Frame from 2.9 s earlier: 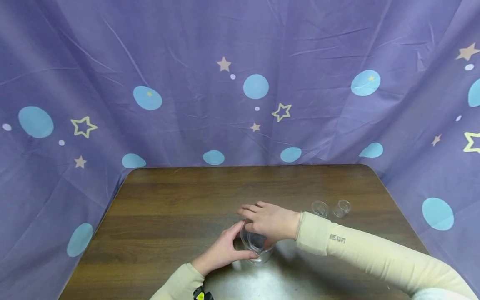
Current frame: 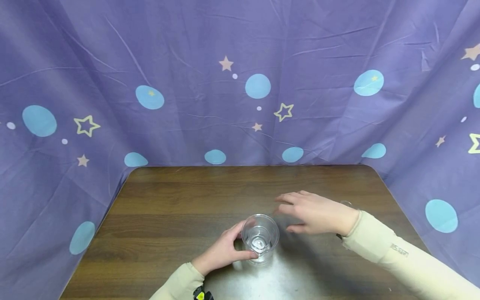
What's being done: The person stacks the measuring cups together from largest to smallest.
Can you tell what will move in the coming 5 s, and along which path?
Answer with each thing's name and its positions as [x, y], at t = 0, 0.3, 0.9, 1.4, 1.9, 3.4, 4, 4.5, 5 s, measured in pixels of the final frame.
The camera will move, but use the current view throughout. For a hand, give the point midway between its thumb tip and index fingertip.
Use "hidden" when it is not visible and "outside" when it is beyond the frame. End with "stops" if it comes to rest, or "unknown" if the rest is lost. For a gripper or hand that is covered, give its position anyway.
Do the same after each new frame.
right hand: [276, 222] [280, 217] [290, 212] [294, 210] [301, 214] [317, 210] [317, 209] [316, 211] [316, 214]

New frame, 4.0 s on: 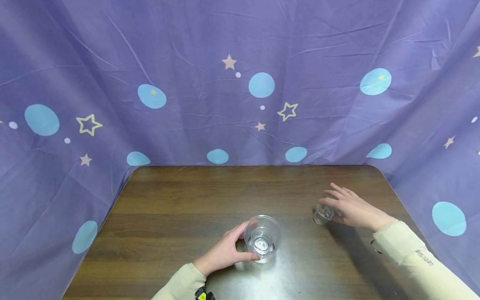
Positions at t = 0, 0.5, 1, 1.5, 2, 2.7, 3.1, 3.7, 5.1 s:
small clear plastic measuring cup: [324, 213] [325, 214] [325, 215] [323, 215] [322, 215] [318, 216] [314, 216] [305, 216] [286, 215]
right hand: [321, 211] [320, 212] [320, 215] [320, 213] [319, 215] [315, 214] [312, 213] [302, 214] [281, 211]

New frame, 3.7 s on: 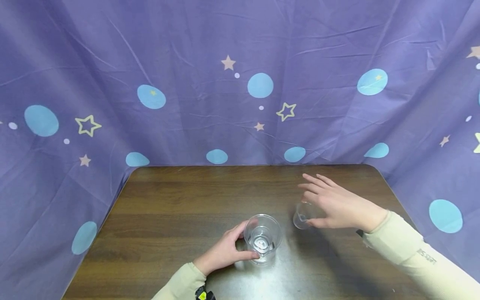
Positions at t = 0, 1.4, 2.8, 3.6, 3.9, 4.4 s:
small clear plastic measuring cup: [305, 215] [286, 213] [266, 227] [264, 229] stops
right hand: [301, 213] [281, 210] [262, 223] [260, 229] stops

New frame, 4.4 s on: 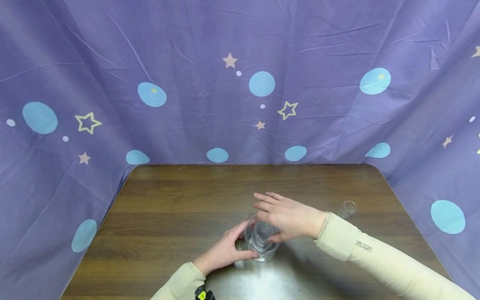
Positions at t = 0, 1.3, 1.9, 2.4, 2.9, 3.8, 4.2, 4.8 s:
right hand: [259, 231] [257, 235] [257, 234] [257, 234] [255, 234] [261, 230] [268, 227] [276, 222]

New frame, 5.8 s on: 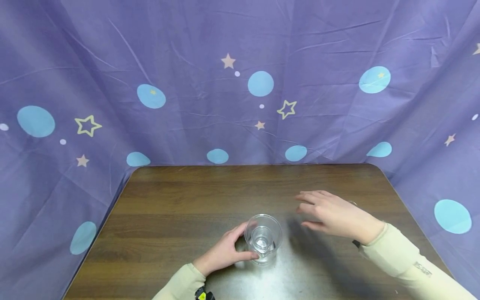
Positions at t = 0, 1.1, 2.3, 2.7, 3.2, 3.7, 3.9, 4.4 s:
right hand: [295, 219] [310, 209] [322, 204] [330, 202] [339, 206] [346, 208] stops

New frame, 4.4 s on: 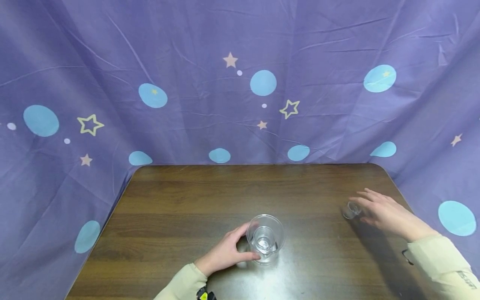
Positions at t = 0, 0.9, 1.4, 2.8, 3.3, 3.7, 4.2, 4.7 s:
smallest clear plastic measuring cup: [352, 210] [351, 210] [351, 210] [355, 215] [351, 217] [348, 216] [345, 218] [341, 217]
right hand: [350, 211] [349, 209] [348, 210] [353, 215] [350, 217] [346, 215] [344, 216] [340, 216]

